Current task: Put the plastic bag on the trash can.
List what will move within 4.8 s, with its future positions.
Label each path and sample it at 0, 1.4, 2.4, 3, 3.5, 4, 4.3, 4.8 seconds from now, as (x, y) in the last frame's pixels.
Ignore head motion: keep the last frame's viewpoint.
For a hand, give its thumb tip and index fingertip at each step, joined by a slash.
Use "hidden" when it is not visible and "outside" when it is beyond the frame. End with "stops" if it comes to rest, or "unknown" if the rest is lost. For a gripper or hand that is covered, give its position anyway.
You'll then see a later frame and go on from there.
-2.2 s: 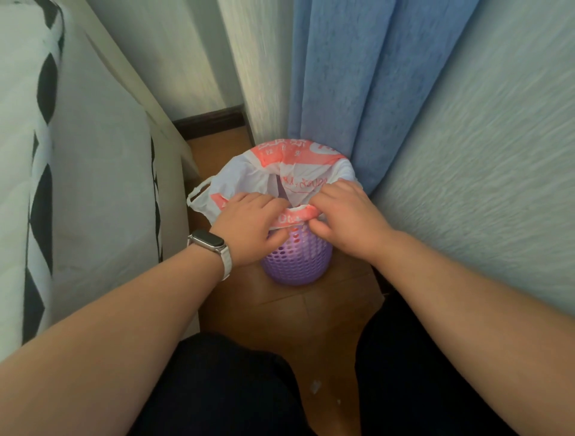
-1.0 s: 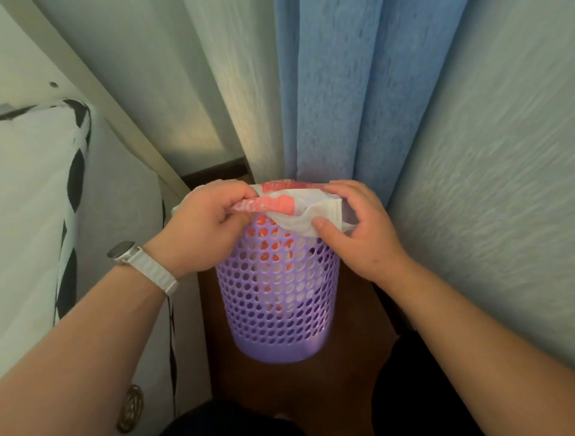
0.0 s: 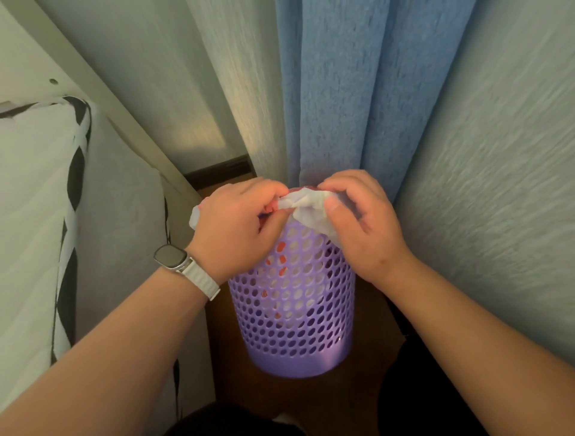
purple perforated trash can: (293, 288) (312, 294) (307, 289) (297, 285) (303, 283) (293, 283) (301, 286) (298, 286)
white and red plastic bag: (301, 203) (314, 202) (314, 202) (308, 203) (315, 199) (307, 206) stops
left hand: (290, 201)/(287, 197) (289, 196)/(276, 203) (285, 188)/(269, 199) (286, 185)/(280, 191) (299, 194)/(289, 185) (293, 190)/(279, 198) (281, 185)/(272, 196) (309, 197)/(296, 195)
right hand: (326, 194)/(319, 192) (337, 193)/(346, 190) (336, 189)/(350, 188) (322, 193)/(334, 187) (342, 187)/(354, 190) (322, 199)/(330, 187) (337, 190)/(344, 190) (320, 196)/(330, 194)

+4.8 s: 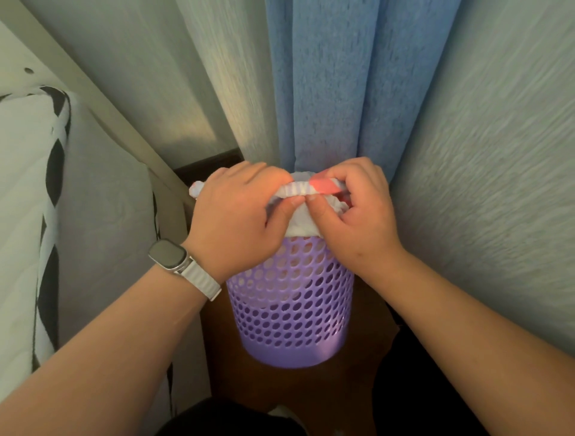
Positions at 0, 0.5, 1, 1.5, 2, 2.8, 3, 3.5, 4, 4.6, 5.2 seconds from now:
purple perforated trash can: (290, 279) (301, 283) (290, 279) (292, 278) (286, 277) (295, 278) (294, 279) (283, 270) (296, 282) (291, 275) (294, 279)
white and red plastic bag: (301, 196) (302, 193) (302, 190) (301, 186) (299, 185) (304, 179) (307, 182) (296, 175) (308, 182) (300, 178) (309, 186)
left hand: (299, 188)/(287, 186) (277, 177)/(265, 186) (295, 180)/(283, 178) (268, 170)/(259, 178) (281, 178)/(271, 180) (289, 187)/(283, 168) (299, 182)/(295, 178) (263, 169)/(260, 178) (299, 182)/(288, 185) (267, 177)/(260, 186) (297, 189)/(289, 185)
right hand: (311, 186)/(322, 184) (327, 180)/(339, 171) (314, 186)/(332, 182) (334, 174)/(345, 172) (314, 183)/(324, 178) (332, 171)/(342, 177) (319, 181)/(330, 182) (332, 178)/(332, 168) (319, 182)/(325, 179) (330, 177)/(335, 169) (309, 191)/(319, 176)

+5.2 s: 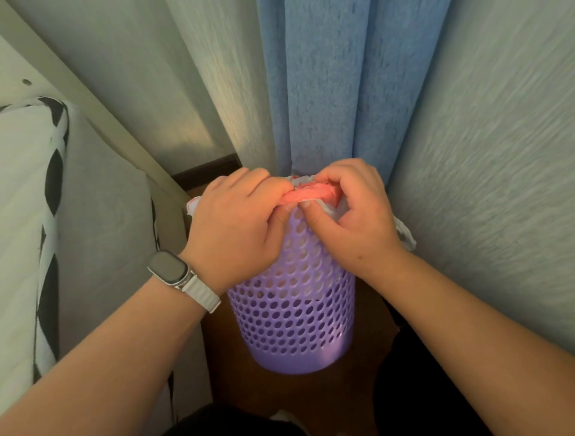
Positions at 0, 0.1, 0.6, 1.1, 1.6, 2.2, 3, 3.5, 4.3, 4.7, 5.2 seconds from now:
purple perforated trash can: (293, 283) (288, 278) (300, 284) (287, 282) (295, 283) (282, 276) (284, 275) (288, 276) (279, 269) (295, 280) (286, 272)
white and red plastic bag: (305, 191) (301, 190) (306, 190) (300, 193) (308, 191) (300, 193) (300, 183) (301, 179) (293, 186) (306, 181) (297, 181)
left hand: (293, 194)/(286, 190) (286, 195)/(279, 192) (295, 197)/(288, 185) (277, 180)/(267, 190) (304, 193)/(291, 184) (267, 179)/(259, 188) (277, 174)/(274, 176) (265, 170)/(266, 174) (250, 168)/(245, 175) (285, 185)/(279, 162) (265, 173)/(261, 179)
right hand: (305, 196)/(315, 181) (307, 197)/(315, 178) (321, 184)/(329, 186) (317, 190)/(322, 167) (319, 188)/(325, 186) (330, 183)/(330, 162) (311, 184)/(317, 169) (324, 176)/(337, 168) (321, 177)/(333, 154) (331, 170)/(347, 167) (317, 182)/(330, 162)

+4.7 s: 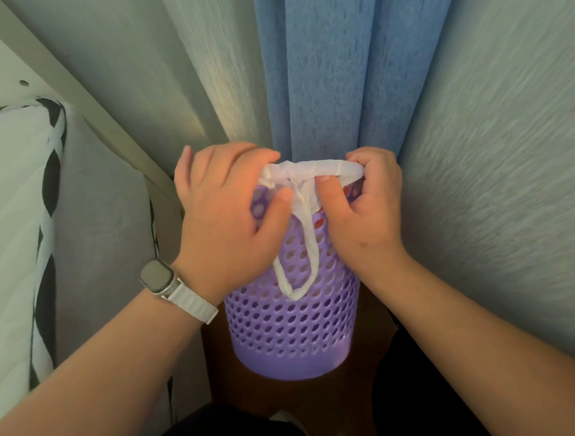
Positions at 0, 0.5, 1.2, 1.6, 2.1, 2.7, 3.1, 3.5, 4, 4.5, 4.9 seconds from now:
purple perforated trash can: (292, 279) (283, 271) (286, 272) (283, 279) (278, 271) (285, 275) (276, 270) (288, 280) (278, 276) (285, 277) (285, 283)
white and red plastic bag: (303, 180) (294, 181) (295, 179) (297, 180) (292, 174) (297, 180) (291, 178) (301, 178) (292, 184) stops
left hand: (282, 185)/(275, 161) (262, 173)/(258, 179) (267, 182)/(265, 171) (279, 175)/(271, 180) (255, 168)/(246, 177) (277, 175)/(275, 177) (252, 169)/(251, 173) (284, 185)/(279, 163) (271, 180)/(268, 179) (255, 170)/(261, 155) (270, 182)/(272, 169)
right hand: (327, 170)/(344, 167) (313, 181)/(326, 162) (329, 175)/(337, 175) (309, 180)/(320, 179) (326, 175)/(328, 165) (304, 185)/(315, 171) (321, 178)/(322, 163) (318, 175)/(326, 170) (306, 183)/(306, 180) (328, 175)/(327, 176) (320, 181)/(322, 180)

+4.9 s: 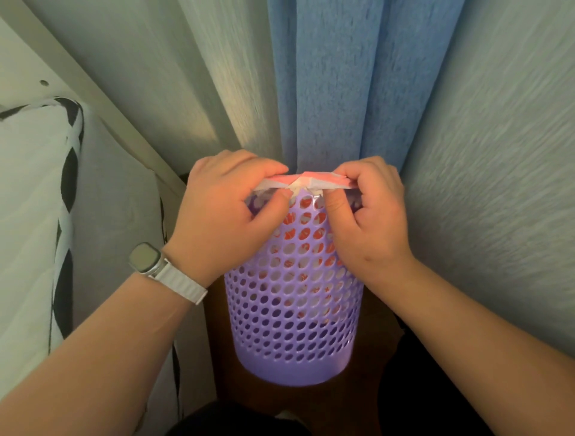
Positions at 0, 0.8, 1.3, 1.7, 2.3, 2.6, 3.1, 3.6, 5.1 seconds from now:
purple perforated trash can: (295, 282) (296, 273) (301, 281) (291, 273) (308, 283) (300, 279) stops
white and red plastic bag: (305, 182) (306, 176) (316, 180) (308, 181) (321, 179) (313, 183) (310, 183) (320, 183) (302, 197)
left hand: (282, 182)/(284, 170) (265, 168)/(263, 177) (303, 180)/(301, 163) (268, 177)/(268, 182) (313, 187)/(306, 162) (295, 179)/(292, 179) (275, 172)/(272, 179) (313, 182)/(302, 163) (286, 196)/(280, 195)
right hand: (332, 182)/(333, 181) (346, 175)/(347, 173) (329, 178)/(338, 178) (331, 184)/(334, 160) (332, 175)/(342, 175) (319, 184)/(329, 171) (333, 183)/(338, 167) (327, 181)/(339, 183) (308, 217)/(313, 189)

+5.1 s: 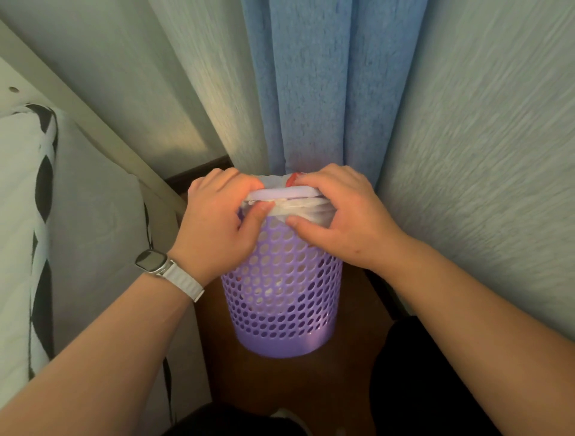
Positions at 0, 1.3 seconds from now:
purple perforated trash can: (283, 274) (260, 258)
white and red plastic bag: (284, 195) (254, 231)
left hand: (267, 195)/(261, 194) (258, 296)/(248, 296)
right hand: (290, 215)/(295, 187) (281, 289)/(283, 278)

